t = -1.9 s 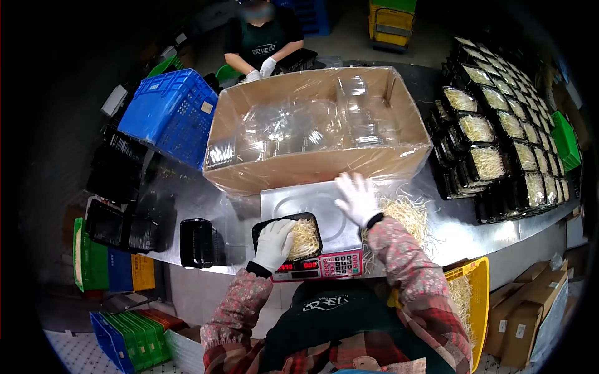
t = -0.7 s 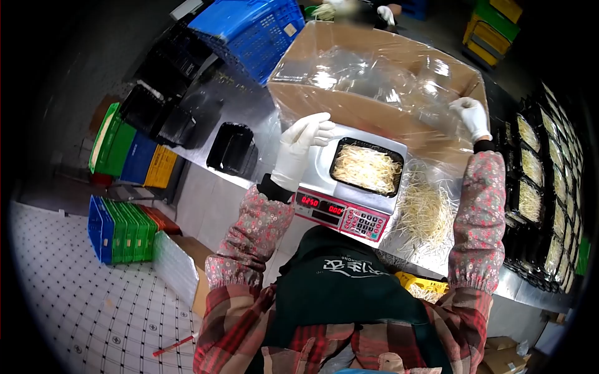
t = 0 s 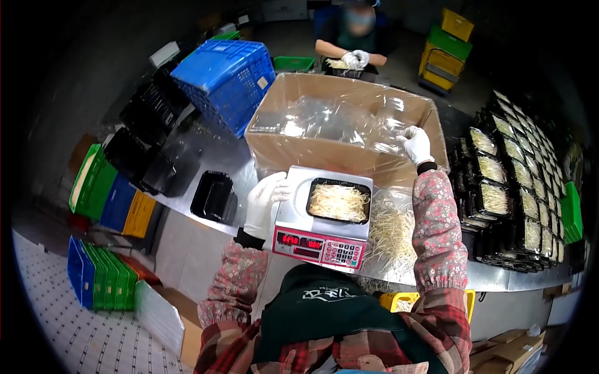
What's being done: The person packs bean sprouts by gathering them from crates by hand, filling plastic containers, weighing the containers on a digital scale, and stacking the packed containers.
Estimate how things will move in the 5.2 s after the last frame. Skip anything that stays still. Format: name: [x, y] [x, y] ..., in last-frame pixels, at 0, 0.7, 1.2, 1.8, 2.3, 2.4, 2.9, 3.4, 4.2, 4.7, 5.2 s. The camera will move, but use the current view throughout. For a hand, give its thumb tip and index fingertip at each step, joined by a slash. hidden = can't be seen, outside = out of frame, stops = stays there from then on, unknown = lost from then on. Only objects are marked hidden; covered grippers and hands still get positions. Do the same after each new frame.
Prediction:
black plastic tray: [339, 201] [339, 201] [339, 201] [338, 206] [332, 200] [327, 198] [338, 207] [334, 212] [371, 215] [461, 247] [465, 247]
clear plastic lid: [390, 138] [342, 177] [341, 197] [338, 204] [332, 198] [327, 197] [338, 206] [335, 210] [373, 214] [463, 247] [466, 247]
left hand: [271, 181]/[281, 176] [329, 174]/[328, 158] [318, 200]/[323, 196] [313, 189]/[316, 183] [303, 198]/[305, 196] [305, 221]/[306, 218] [327, 169]/[324, 171] [317, 181]/[315, 185] [345, 212]/[346, 201] [371, 213]/[375, 209] [229, 199]/[210, 199]
right hand: [397, 137]/[400, 137] [345, 181]/[350, 179] [373, 197]/[372, 191] [358, 190]/[359, 192] [376, 178]/[373, 177] [378, 181]/[373, 181] [350, 172]/[355, 182] [342, 174]/[352, 171] [381, 225]/[385, 228] [464, 257]/[466, 263] [469, 262]/[473, 267]

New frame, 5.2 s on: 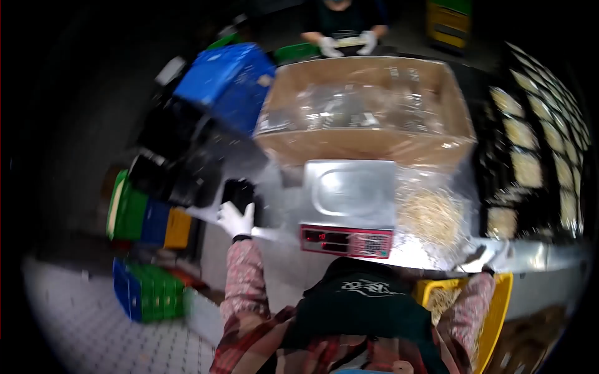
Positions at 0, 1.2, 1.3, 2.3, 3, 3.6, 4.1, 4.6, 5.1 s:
black plastic tray: [238, 198] [455, 216] stops
left hand: [249, 205]/[232, 208] [445, 247]/[465, 235] [454, 282]/[468, 271] [448, 339]/[449, 325] [455, 304]/[455, 298] [461, 306]/[462, 300] [467, 314]/[467, 309] [479, 320]/[491, 310] [428, 316]/[461, 311]
right hand: [506, 241]/[510, 245] [420, 366]/[424, 367] outside [452, 360]/[458, 365] [459, 344]/[461, 344] [452, 349]/[457, 349] [470, 330]/[475, 329] [478, 332]/[483, 337] [427, 335]/[456, 334]

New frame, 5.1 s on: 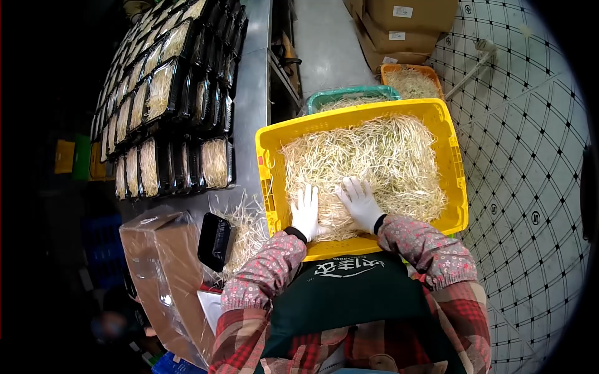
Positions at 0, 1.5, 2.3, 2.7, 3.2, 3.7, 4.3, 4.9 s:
black plastic tray: [214, 242] [214, 242] [214, 242] [214, 242] [214, 239] [207, 266] [198, 340] [209, 333]
handful of bean sprouts: [328, 210] [328, 204] [316, 208] [318, 193] [332, 174] [302, 180] [199, 339] [210, 323]
left hand: [327, 229]/[314, 188] [318, 198]/[315, 188] [298, 218]/[298, 205] [198, 256]/[184, 256] [211, 255]/[213, 256] [209, 281]/[191, 277] [203, 338]/[193, 334] [216, 328]/[203, 327]
right hand: [347, 228]/[341, 189] [384, 157]/[383, 151] [326, 218]/[329, 169] [334, 204]/[333, 161] [345, 187]/[343, 155] [324, 186]/[306, 148] [202, 338]/[190, 336] [217, 319]/[192, 320]

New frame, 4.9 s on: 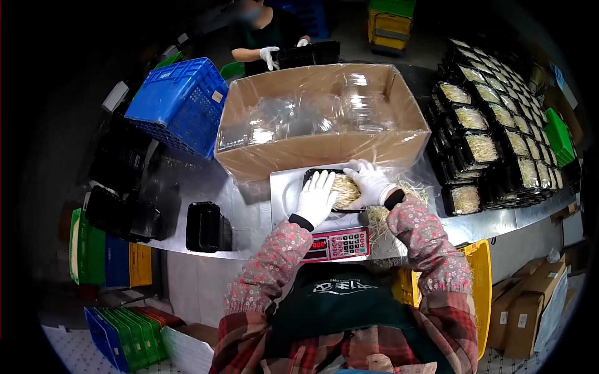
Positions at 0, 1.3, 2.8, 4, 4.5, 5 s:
clear plastic lid: hidden hidden hidden hidden [367, 112] [341, 128]
left hand: [334, 195]/[330, 174] [344, 199]/[338, 173] [324, 188]/[330, 170] [341, 186]/[339, 179] [316, 165]/[315, 154] [295, 156]/[299, 147]
right hand: [355, 204]/[347, 166] [361, 195]/[364, 190] [400, 183]/[401, 169] [332, 180]/[344, 162] [371, 129]/[368, 123] [376, 141]/[383, 106]

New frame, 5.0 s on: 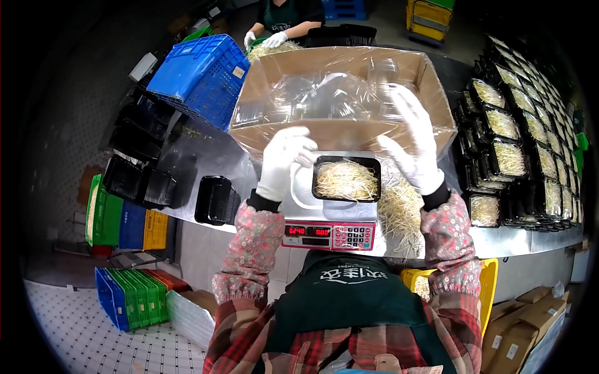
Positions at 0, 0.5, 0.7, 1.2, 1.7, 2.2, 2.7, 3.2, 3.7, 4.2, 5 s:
black plastic tray: [346, 179] [346, 179] [347, 177] [347, 179] [347, 179] [346, 175] [345, 175] [448, 202] [482, 217] [489, 209] [489, 209]
clear plastic lid: [346, 117] [348, 181] [347, 176] [347, 179] [347, 178] [346, 174] [345, 174] [449, 201] [483, 217] [490, 209] [490, 209]
handful of bean sprouts: [346, 180] [346, 180] [347, 179] [347, 180] [347, 181] [345, 177] [334, 179] [449, 202] [483, 217] [490, 208] [490, 208]
left hand: [296, 143]/[304, 133] [327, 196]/[331, 189] [324, 159]/[321, 152] [319, 170]/[321, 168] [314, 172]/[313, 169] [318, 192]/[315, 191] [344, 193]/[354, 197] [301, 171]/[301, 166] [361, 178]/[352, 158] [377, 204]/[381, 195] [355, 185]/[359, 179]
right hand: [383, 135]/[393, 97] [381, 191]/[381, 178] [378, 166]/[379, 160] [370, 158]/[372, 162] [378, 166]/[380, 169] [376, 187]/[382, 189] [321, 164]/[330, 148] [463, 216]/[462, 211] [489, 230]/[493, 231] [505, 218]/[510, 220] [506, 139]/[515, 133]

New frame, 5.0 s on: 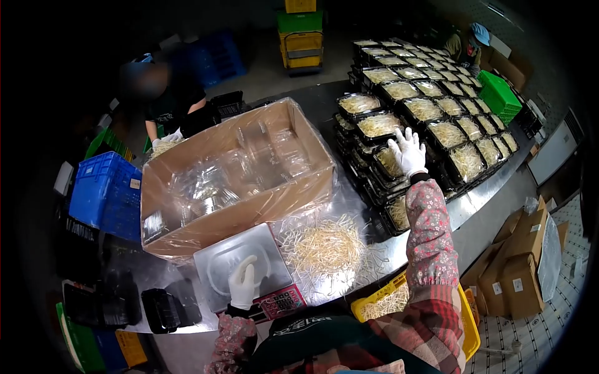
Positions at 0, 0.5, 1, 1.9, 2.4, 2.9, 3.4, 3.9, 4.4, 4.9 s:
black plastic tray: [161, 310] [161, 310] [161, 310] [159, 310] [206, 235] [330, 228] [338, 233] stops
handful of bean sprouts: hidden hidden hidden hidden hidden hidden hidden [448, 346] [461, 341] hidden
left hand: [250, 267]/[253, 259] [224, 271]/[227, 265] [215, 279]/[215, 273] [167, 323]/[164, 327] [206, 273]/[203, 267] [349, 276]/[357, 257] [375, 292]/[392, 266] [417, 339]/[423, 330] [420, 305]/[418, 298] [408, 305]/[402, 275]
right hand: [389, 143]/[398, 130] [371, 133]/[374, 121] [354, 116]/[361, 105] [398, 218]/[410, 203] [393, 243]/[408, 222] outside outside [442, 344]/[451, 353] [451, 345]/[460, 342] [405, 356]/[429, 355]

